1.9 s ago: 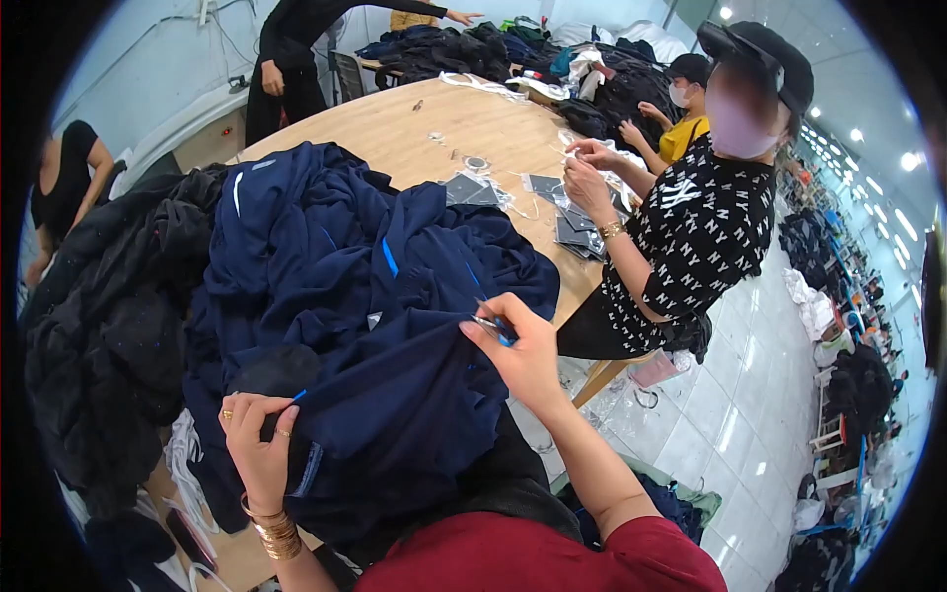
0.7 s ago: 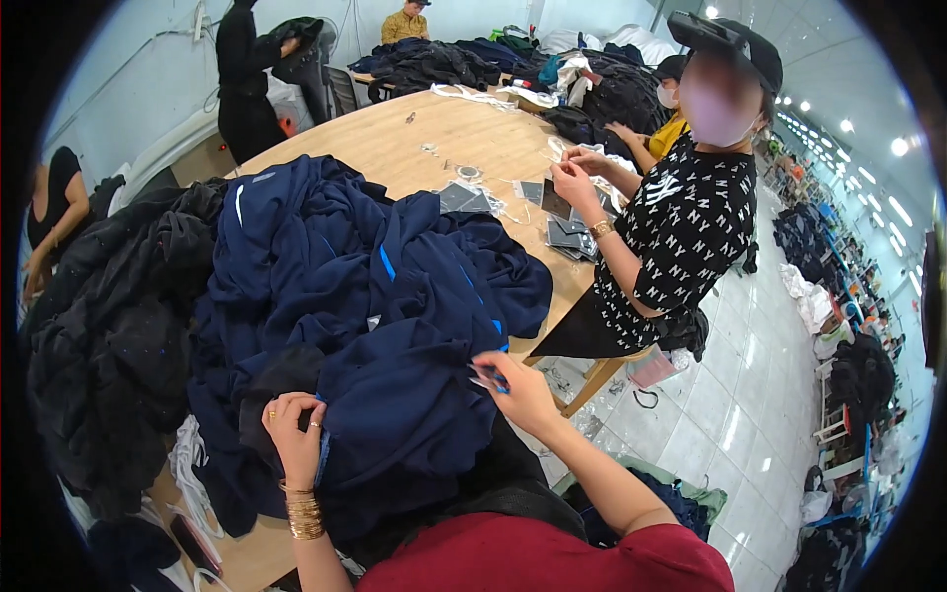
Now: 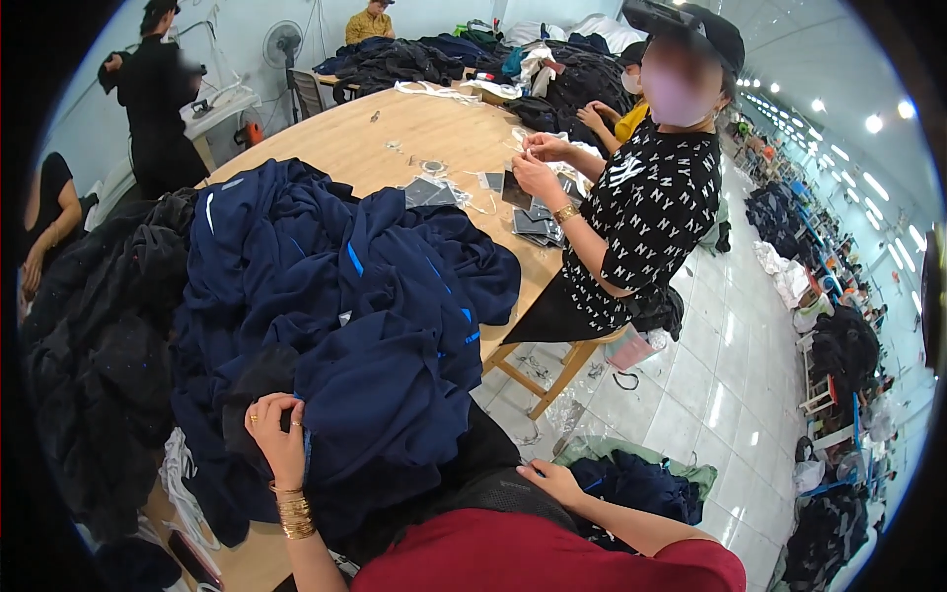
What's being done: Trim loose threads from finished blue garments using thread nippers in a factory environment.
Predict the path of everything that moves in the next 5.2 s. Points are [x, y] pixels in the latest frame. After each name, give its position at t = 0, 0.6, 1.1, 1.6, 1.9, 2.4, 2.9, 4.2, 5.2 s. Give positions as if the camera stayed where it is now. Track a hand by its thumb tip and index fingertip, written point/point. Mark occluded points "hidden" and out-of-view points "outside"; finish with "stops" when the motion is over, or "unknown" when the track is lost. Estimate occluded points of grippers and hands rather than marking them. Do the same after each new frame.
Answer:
right hand: [520, 470]/[527, 471] [531, 475]/[548, 492] [521, 472]/[527, 491] [508, 465]/[513, 484] [524, 468]/[516, 488] [528, 471]/[518, 483] [523, 467]/[517, 480] [517, 464]/[513, 480] [523, 473]/[525, 482]

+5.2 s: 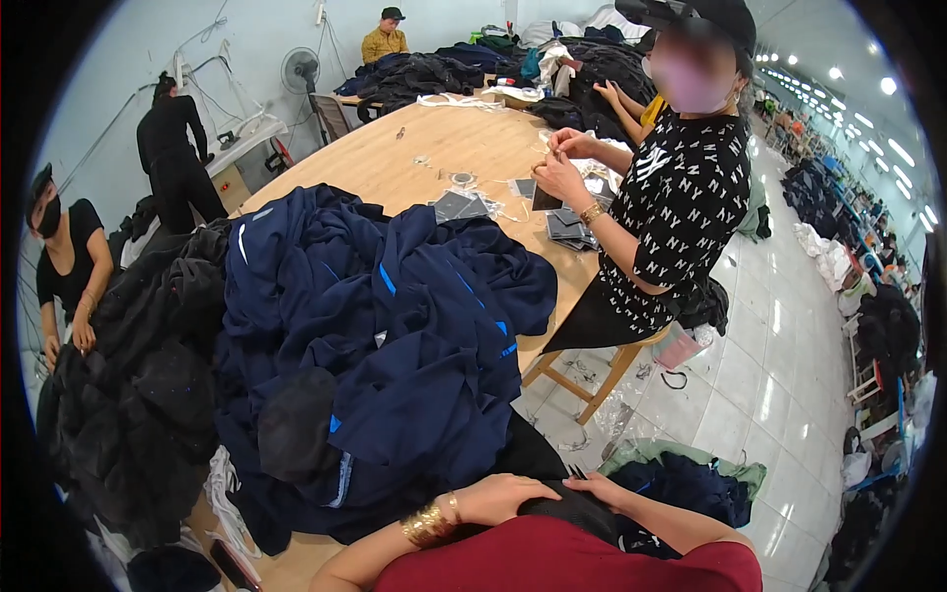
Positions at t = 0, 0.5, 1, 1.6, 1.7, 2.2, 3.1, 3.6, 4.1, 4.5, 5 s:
navy garment with bright blue trim: [417, 414] [417, 414] [417, 414] [417, 414] [417, 414] [417, 414] [417, 414] [412, 439] [441, 426] [449, 429] [419, 431]
blue-handled thread nippers: [577, 475] [531, 463] [534, 459] [536, 457] [533, 454] [534, 453] [567, 417] [468, 411] [550, 344] [552, 352] [526, 362]
left hand: [534, 519]/[560, 497] [521, 520]/[543, 498] [538, 524]/[564, 494] [535, 525]/[562, 497] [535, 525]/[562, 496] [534, 523]/[562, 494] [455, 519]/[462, 489] [339, 448]/[338, 432] [383, 420]/[370, 413] [378, 401]/[374, 402] [589, 499]/[595, 491]
right hand: [563, 481]/[566, 490] [522, 471]/[530, 480] [521, 467]/[532, 479] [521, 465]/[532, 478] [520, 463]/[532, 478] [520, 463]/[533, 477] [549, 424]/[550, 431] [441, 415]/[432, 391] [516, 357]/[519, 356] [527, 361]/[529, 365] [502, 367]/[507, 371]

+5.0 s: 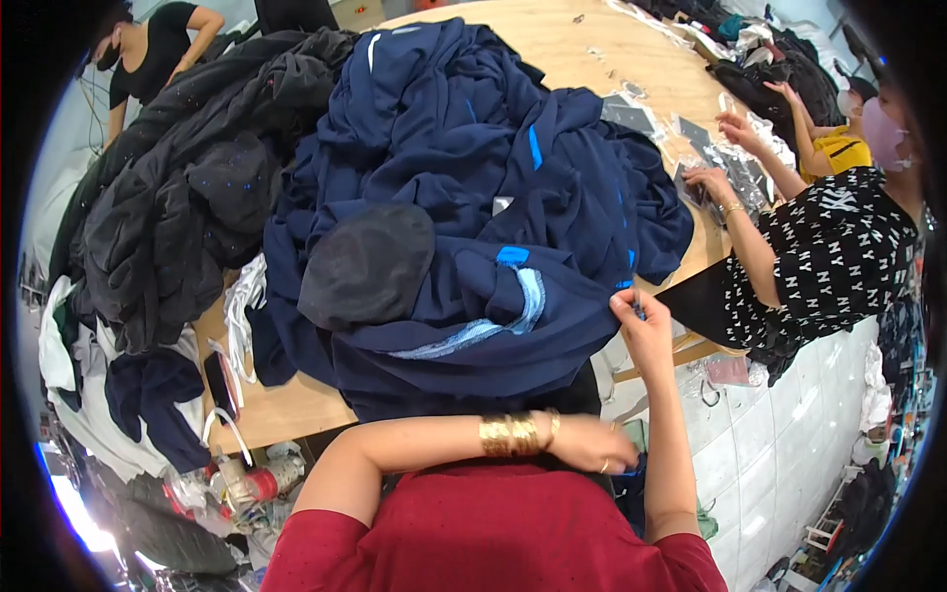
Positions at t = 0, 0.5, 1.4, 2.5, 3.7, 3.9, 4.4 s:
navy garment with bright blue trim: [488, 318] [485, 321] [501, 309] [440, 273] [457, 273] stops
blue-handled thread nippers: [638, 309] [620, 316] [576, 401] [578, 290] [592, 394] [582, 371] [572, 358]
left hand: [614, 480]/[619, 473] [583, 499]/[605, 490] [541, 314]/[525, 301] [320, 298]/[320, 280] [505, 404]/[523, 401] [492, 545]/[546, 541] [498, 505]/[543, 506]
right hand: [613, 302]/[613, 307] [595, 308]/[596, 311] [544, 388]/[546, 377] [567, 287]/[566, 266] [584, 402]/[586, 401] [580, 378]/[581, 371] [566, 363]/[570, 360]

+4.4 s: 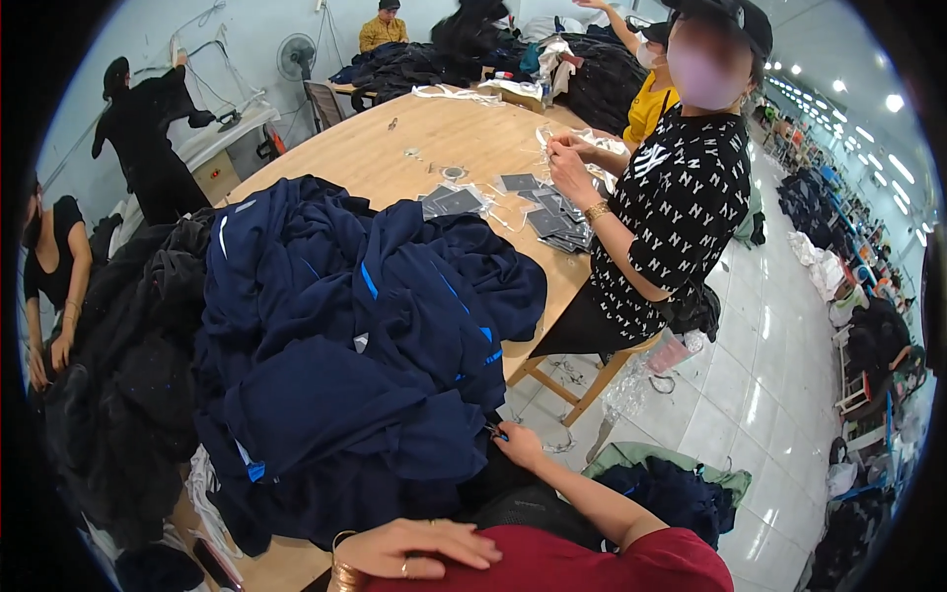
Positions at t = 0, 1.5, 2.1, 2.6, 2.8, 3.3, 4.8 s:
left hand: [448, 578]/[488, 565] [469, 554]/[492, 537] stops

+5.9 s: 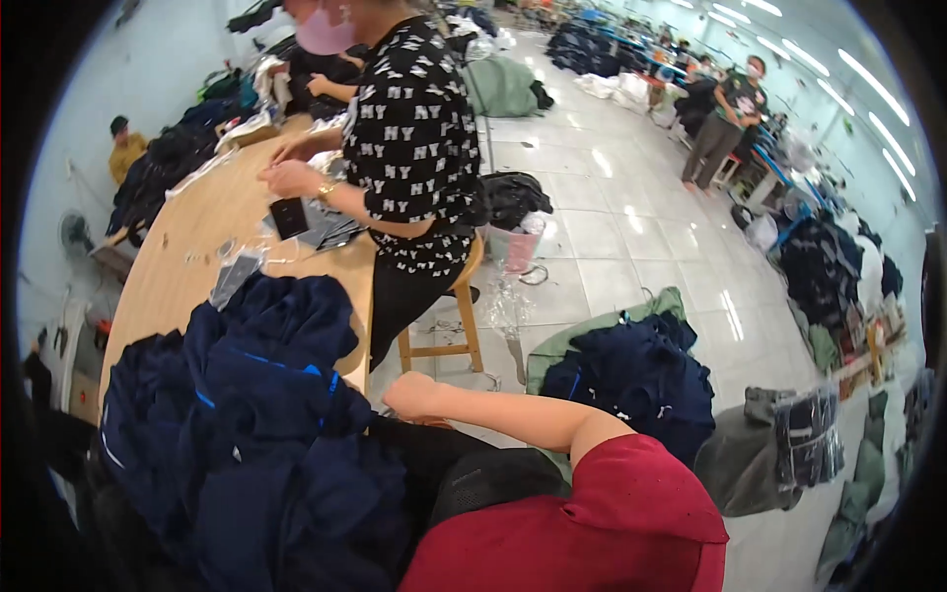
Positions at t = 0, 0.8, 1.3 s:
blue-handled thread nippers: [388, 411] [435, 419] [424, 387]
right hand: [400, 416]/[397, 404] [443, 428]/[449, 411] [412, 396]/[398, 369]

